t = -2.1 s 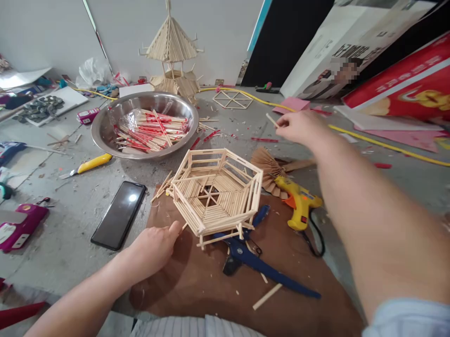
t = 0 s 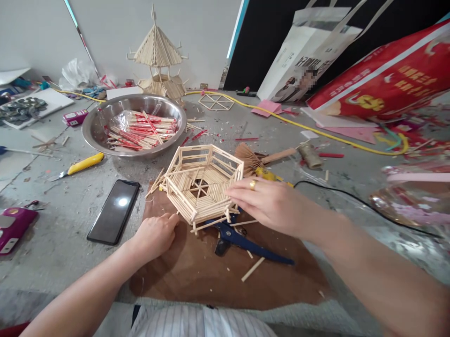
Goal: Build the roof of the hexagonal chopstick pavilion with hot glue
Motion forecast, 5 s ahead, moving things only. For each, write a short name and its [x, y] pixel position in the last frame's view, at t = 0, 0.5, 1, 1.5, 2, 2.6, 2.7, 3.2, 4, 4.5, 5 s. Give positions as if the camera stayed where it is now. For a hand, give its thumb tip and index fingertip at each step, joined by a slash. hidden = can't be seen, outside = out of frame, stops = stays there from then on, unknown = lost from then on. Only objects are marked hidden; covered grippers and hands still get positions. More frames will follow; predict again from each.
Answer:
left hand: [169, 227]/[172, 229] [169, 228]/[172, 229] [169, 227]/[173, 229] [175, 226]/[173, 229] [183, 221]/[191, 212] [210, 209]/[211, 194] [211, 205]/[212, 194] [205, 209]/[209, 194] [210, 211]/[210, 192] [210, 214]/[209, 192] [202, 226]/[219, 213]
right hand: [237, 199]/[224, 199] [212, 191]/[195, 186] [204, 187]/[191, 183] [213, 192]/[205, 193] [217, 218]/[198, 207] [210, 222]/[197, 207] [210, 222]/[196, 207] [229, 214]/[216, 206] [228, 214]/[216, 208] [228, 214]/[216, 207] [265, 232]/[257, 227]

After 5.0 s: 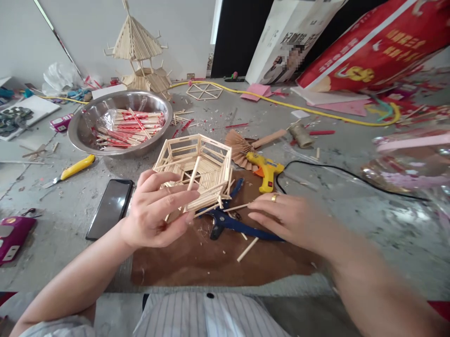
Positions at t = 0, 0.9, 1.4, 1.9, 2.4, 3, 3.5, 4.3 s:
blue cutting pliers: [226, 222] [252, 214] [329, 185] [333, 196] [335, 217] [313, 212] stops
short wooden stick: [193, 178] [196, 210] [204, 218] [203, 217] [199, 218] [197, 221] [191, 230] [199, 226]
short wooden stick: [159, 233] [159, 233] [159, 233] [159, 233] [159, 233] [159, 233] [171, 212] [200, 222]
short wooden stick: hidden [216, 217] [216, 217] [216, 217] [216, 217] [216, 217] [217, 222] [229, 231]
left hand: [187, 213]/[201, 199] [189, 228]/[198, 223] [191, 233]/[203, 229] [188, 234]/[200, 231] [187, 236]/[196, 234] [191, 241]/[193, 239] [169, 219]/[163, 219] [197, 235]/[194, 232]
right hand: [254, 214]/[247, 210] [268, 227]/[266, 222] [320, 201]/[305, 203] [334, 220]/[349, 217] [281, 204]/[276, 196] [243, 197]/[242, 198] [231, 213]/[216, 211] [263, 241]/[253, 222]

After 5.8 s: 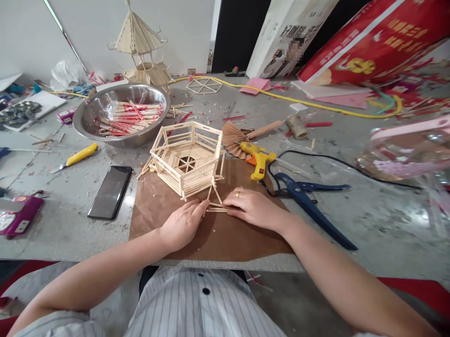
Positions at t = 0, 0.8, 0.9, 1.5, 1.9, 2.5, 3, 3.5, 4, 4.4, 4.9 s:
short wooden stick: [218, 211] [223, 211] [224, 211] [228, 211] stops
short wooden stick: hidden [193, 214] [192, 214] [181, 216] stops
short wooden stick: hidden [192, 208] [191, 208] [179, 213] stops
short wooden stick: [209, 194] [206, 195] [206, 195] [187, 158] [174, 149] [161, 144] [165, 142] [163, 142] [166, 145] [166, 145] [162, 128]
left hand: [200, 217]/[209, 203] [184, 219]/[189, 210] [184, 219]/[189, 211] [163, 193]/[171, 185] [176, 184]/[182, 173] [180, 190]/[185, 175] [180, 191]/[186, 176] [178, 190]/[185, 177] [176, 175]/[173, 148] [177, 178]/[173, 149] [168, 169]/[164, 143]
right hand: [226, 211]/[223, 209] [210, 208]/[204, 208] [205, 207]/[205, 210] [204, 156]/[207, 158] [186, 150]/[187, 149] [183, 160]/[179, 159] [188, 159]/[178, 159] [191, 161]/[176, 159] [193, 162]/[178, 158] [192, 161]/[179, 159] [191, 150]/[183, 150]

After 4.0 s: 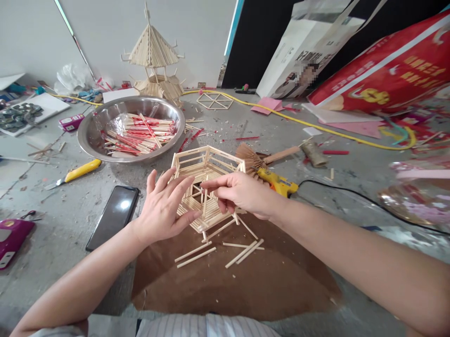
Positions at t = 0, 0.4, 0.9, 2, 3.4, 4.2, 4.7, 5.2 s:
red-printed chopstick packet: hidden hidden hidden hidden [202, 101] [263, 299] [235, 282] [242, 293]
short wooden stick: [205, 198] [205, 198] [215, 192] [264, 230] hidden hidden hidden hidden
left hand: [197, 213]/[194, 180] [198, 215]/[194, 180] [189, 206]/[186, 175] [143, 174]/[143, 172] [159, 143]/[156, 150] [229, 291]/[214, 302] [193, 299]/[181, 311] [187, 300]/[180, 316]
right hand: [215, 195]/[197, 187] [214, 194]/[197, 188] [218, 185]/[207, 184] [264, 223]/[255, 221] [263, 229]/[251, 215] [300, 276]/[262, 250] [397, 255]/[370, 259] [300, 247]/[294, 258]

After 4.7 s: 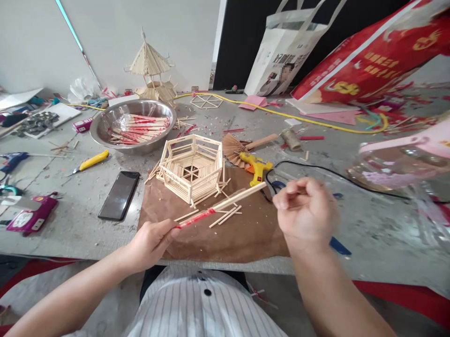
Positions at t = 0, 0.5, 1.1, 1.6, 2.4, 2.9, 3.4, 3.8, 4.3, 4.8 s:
red-printed chopstick packet: [204, 214] [206, 214] [191, 210] [134, 170] [144, 174] [142, 184] stops
long wooden chopstick: hidden [242, 188] [259, 160] [204, 167] [201, 188] [195, 191] [194, 194] stops
left hand: [177, 231]/[169, 242] [173, 234]/[168, 246] [155, 227]/[149, 240] [134, 198]/[136, 186] [154, 197]/[154, 190] [193, 217]/[200, 210] [194, 221]/[198, 213] [193, 218]/[199, 208] [183, 212]/[193, 205] [189, 191]/[199, 197]
right hand: [303, 183]/[291, 190] [246, 187]/[242, 194] [278, 144]/[270, 153] [208, 141]/[207, 141] [192, 161]/[194, 152] [190, 167]/[195, 155] [192, 168]/[191, 167] [191, 166]/[190, 167] stops

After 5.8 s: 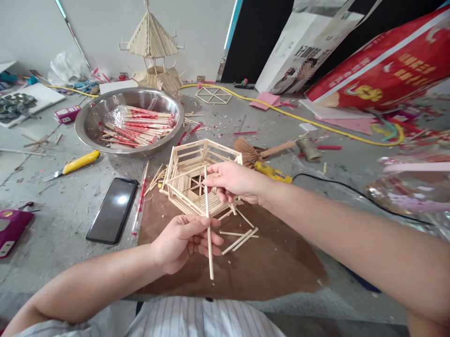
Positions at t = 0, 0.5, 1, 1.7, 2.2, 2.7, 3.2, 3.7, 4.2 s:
blue cutting pliers: [359, 279] [359, 279] [359, 279] [321, 227] outside [291, 269] [359, 309] [247, 267] [238, 260]
long wooden chopstick: [209, 222] [215, 227] [219, 211] [222, 202] [236, 210] [222, 210] [231, 204] [249, 225] [249, 224]
left hand: [211, 219]/[219, 226] [219, 237]/[223, 245] [213, 239]/[207, 255] [210, 227]/[205, 234] [216, 240]/[218, 236] [216, 239]/[217, 240] [199, 232]/[203, 230] [214, 249]/[215, 246] [222, 255]/[209, 258]
right hand: [204, 183]/[198, 182] [229, 176]/[223, 163] [216, 189]/[207, 178] [313, 233]/[319, 226] outside/[376, 273] [262, 248]/[262, 237] [283, 268]/[271, 241] [250, 262]/[247, 236] [243, 259]/[238, 237]

